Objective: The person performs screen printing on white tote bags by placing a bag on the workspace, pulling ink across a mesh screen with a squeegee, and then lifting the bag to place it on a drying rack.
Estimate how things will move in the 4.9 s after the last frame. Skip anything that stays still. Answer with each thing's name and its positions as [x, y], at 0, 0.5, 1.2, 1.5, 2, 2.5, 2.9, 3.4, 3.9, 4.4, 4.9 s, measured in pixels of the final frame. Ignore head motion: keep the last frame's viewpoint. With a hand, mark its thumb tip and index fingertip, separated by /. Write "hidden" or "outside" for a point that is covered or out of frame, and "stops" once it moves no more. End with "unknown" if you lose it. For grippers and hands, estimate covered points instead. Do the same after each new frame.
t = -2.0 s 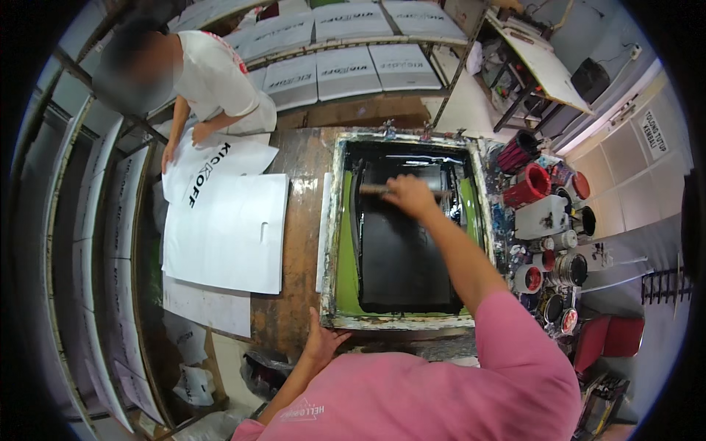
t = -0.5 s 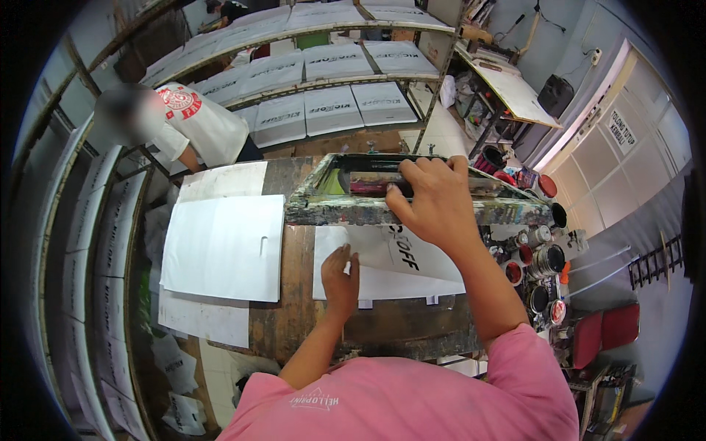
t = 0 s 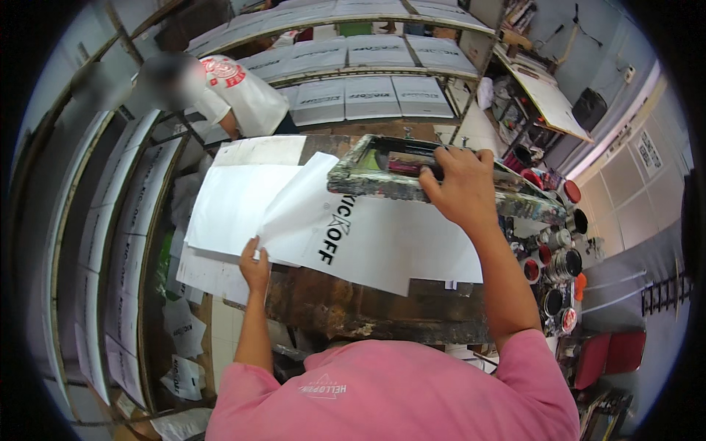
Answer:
wooden squeegee: [432, 168] [436, 172] [415, 228] [414, 170] [413, 223] [450, 203] [443, 158] [444, 147] [439, 158] [444, 140] [444, 140]
screen printing frame: [441, 179] [443, 182] [418, 231] [418, 225] [423, 225] [449, 205] [437, 178] [439, 166] [442, 175] [439, 166] [441, 168]
white tote bag: [331, 229] [270, 231] [264, 230] [264, 230] [264, 230] [264, 230] [264, 230] [264, 230] [264, 230] hidden hidden
white tote bag: [441, 248] [441, 248] [441, 248] [441, 248] [441, 248] [441, 248] [411, 243] [419, 229] [315, 240] [266, 216] [266, 216]
left hand: [262, 250]/[256, 238] [303, 224]/[286, 204] [324, 279]/[350, 292] [325, 279]/[355, 292] [320, 275]/[355, 285] [322, 239]/[355, 223] [382, 291]/[356, 261] [367, 240]/[360, 225] [233, 251]/[222, 234] [394, 292]/[382, 253] [398, 292]/[382, 256]
right hand: [427, 170]/[440, 165] [430, 175]/[447, 142] [400, 239]/[401, 221] [397, 173]/[406, 169] [396, 229]/[402, 218] [420, 203]/[436, 195] [425, 160]/[441, 151] [428, 142]/[448, 148] [420, 158]/[438, 155] [425, 141]/[443, 141] [426, 144]/[443, 135]

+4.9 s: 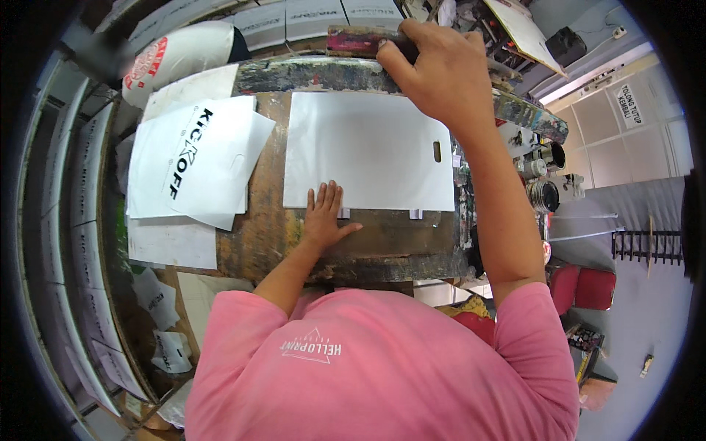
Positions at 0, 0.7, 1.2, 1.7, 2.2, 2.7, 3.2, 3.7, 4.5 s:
wooden squeegee: [410, 44] [375, 223] [368, 109] [362, 103] [400, 182] [404, 71] [408, 48] [407, 53] [386, 207]
screen printing frame: [406, 79] [381, 148] [377, 152] [377, 146] [397, 131] [410, 82] [413, 69] [406, 69] [385, 140]
white tote bag: [370, 152] hidden hidden hidden hidden [366, 170] [373, 152] [272, 172] [217, 166]
left hand: [359, 225]/[337, 185] [266, 213]/[298, 220] [276, 216]/[302, 225] [272, 217]/[300, 224] [241, 202]/[280, 190] [344, 217]/[313, 190] [330, 163]/[318, 143] [189, 192]/[180, 173] [268, 213]/[306, 210]
right hand: [384, 48]/[408, 39] [355, 235]/[361, 219] [350, 117]/[355, 104] [341, 109]/[349, 101] [369, 189]/[382, 170] [389, 74]/[410, 68] [392, 47]/[412, 46] [394, 51]/[415, 51] [363, 217]/[372, 202]

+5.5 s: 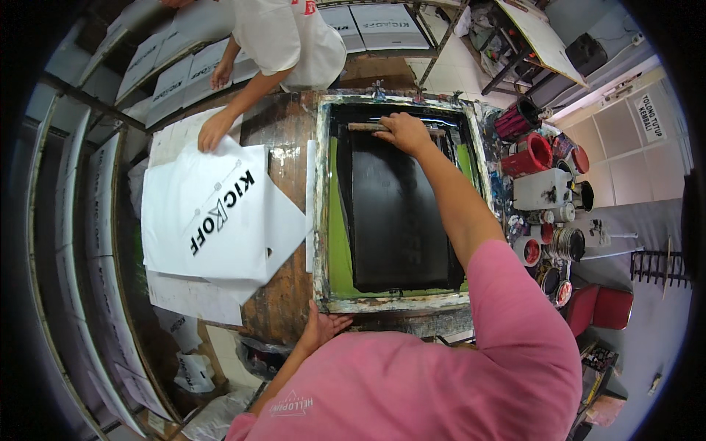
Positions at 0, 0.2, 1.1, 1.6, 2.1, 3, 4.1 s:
wooden squeegee: [397, 129] [400, 176] [458, 144] [454, 133] [458, 154] [419, 287] [419, 287]
screen printing frame: [399, 204] [404, 209] [455, 195] [452, 188] [465, 205] [439, 216] [412, 203]
white plastic jug: [541, 190] [541, 190] [541, 190] [541, 190] [541, 190] [541, 190] [513, 152]
white tote bag: hidden hidden [392, 213] [391, 211] [280, 225] [241, 237] [241, 237]
left hand: [308, 298]/[346, 303] [308, 302]/[344, 298] [370, 284]/[337, 254] [329, 249]/[319, 232] [193, 253]/[184, 242] [360, 298]/[373, 276] [367, 298]/[375, 289]
right hand: [374, 134]/[386, 126] [378, 186]/[389, 174] [454, 169]/[473, 149] [455, 157]/[478, 145] [449, 187]/[472, 171] [533, 211]/[567, 206] [475, 136]/[491, 125]

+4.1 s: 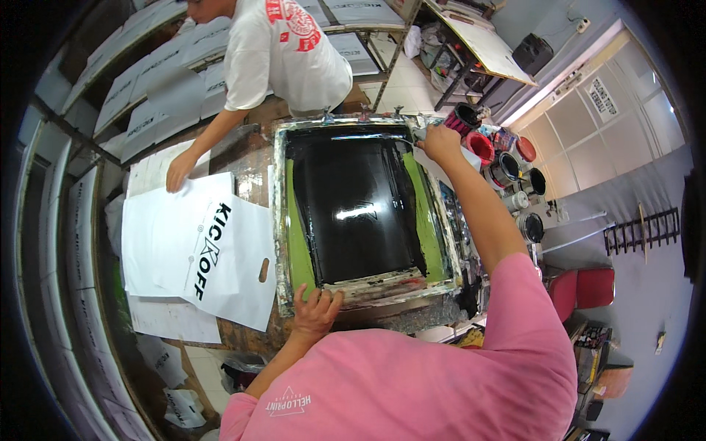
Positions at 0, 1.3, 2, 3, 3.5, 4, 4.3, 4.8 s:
wooden squeegee: [373, 284] [373, 284] [373, 284] [373, 284] [385, 243] [378, 264] [367, 281] [351, 203]
screen printing frame: [362, 212] [349, 207] [363, 212] [372, 215] [384, 220] [371, 226] [360, 219] [355, 215]
white plastic jug: [455, 154] [363, 136] [442, 147] [484, 189] stops
left hand: [332, 302]/[339, 293] [341, 301]/[346, 294] [337, 302]/[341, 292] [329, 303]/[337, 287] [332, 283]/[336, 233] [252, 310]/[289, 290] [270, 299]/[305, 294] [276, 301]/[312, 307]
right hand: [417, 145]/[431, 134] [327, 136]/[334, 119] [408, 138]/[419, 131] [483, 186]/[507, 192] [356, 265]/[374, 246] [357, 278]/[362, 246] [351, 297]/[355, 282] [340, 214]/[337, 196]

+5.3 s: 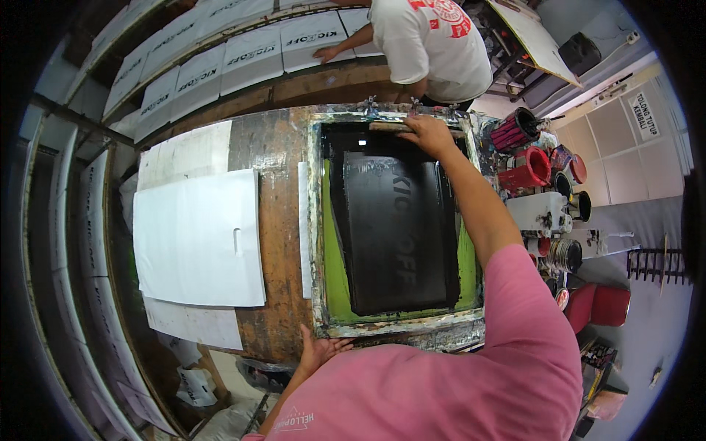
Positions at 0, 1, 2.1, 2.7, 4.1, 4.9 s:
wooden squeegee: [414, 129] [408, 130] [389, 135] [377, 137] [399, 189] [453, 214]
screen printing frame: [399, 220] [398, 226] [395, 227] [393, 229] [404, 232] [463, 274]
left hand: [298, 323]/[347, 329] [292, 332]/[353, 339] [292, 335]/[349, 337] [289, 336]/[348, 334] [290, 334]/[345, 331] [349, 313]/[326, 270]
right hand: [398, 136]/[407, 126] [388, 137]/[396, 126] [370, 140]/[382, 130] [361, 149]/[370, 137] [384, 205]/[391, 191] [446, 266]/[469, 232]

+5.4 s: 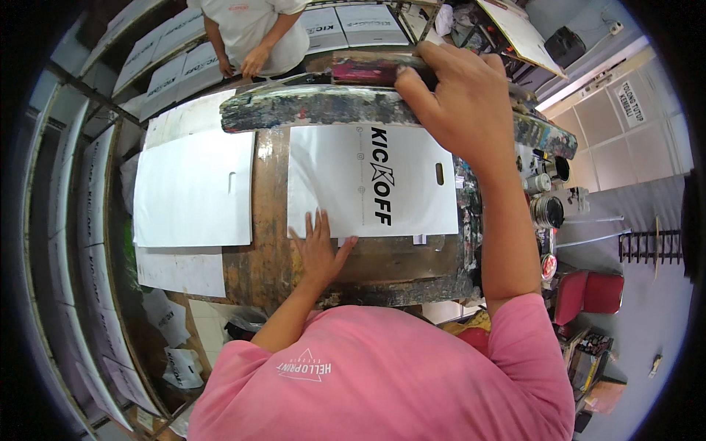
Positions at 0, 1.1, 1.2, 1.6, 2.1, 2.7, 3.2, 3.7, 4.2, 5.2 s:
wooden squeegee: [419, 73] [406, 159] [401, 214] [387, 243] [376, 177] [375, 100] [391, 226] [418, 140] [427, 89] [419, 78]
screen printing frame: [403, 105] [396, 159] [387, 175] [385, 178] [374, 177] [377, 173] [387, 176] [416, 153] [416, 123] [405, 110]
white tote bag: [372, 182] [214, 192] [214, 192] [214, 192] [214, 192] [214, 192] [214, 192] [214, 192] hidden hidden
white tote bag: hidden [379, 227] [379, 227] [379, 227] [379, 227] [379, 227] [379, 227] [379, 227] [375, 180] [295, 202]
left hand: [352, 237]/[320, 210] [254, 219]/[285, 193] [255, 238]/[298, 223] [284, 249]/[317, 251] [287, 252]/[318, 263] [278, 261]/[325, 271] [271, 258]/[320, 258] [268, 227]/[299, 186] [344, 248]/[311, 219] [215, 224]/[209, 211]
right hand: [404, 73]/[427, 74] [384, 170]/[410, 119] [377, 223]/[388, 189] [367, 252]/[373, 238] [362, 188]/[361, 168] [353, 107]/[363, 99] [368, 233]/[379, 217] [385, 142]/[406, 126] [390, 81]/[415, 77] [390, 75]/[413, 77]

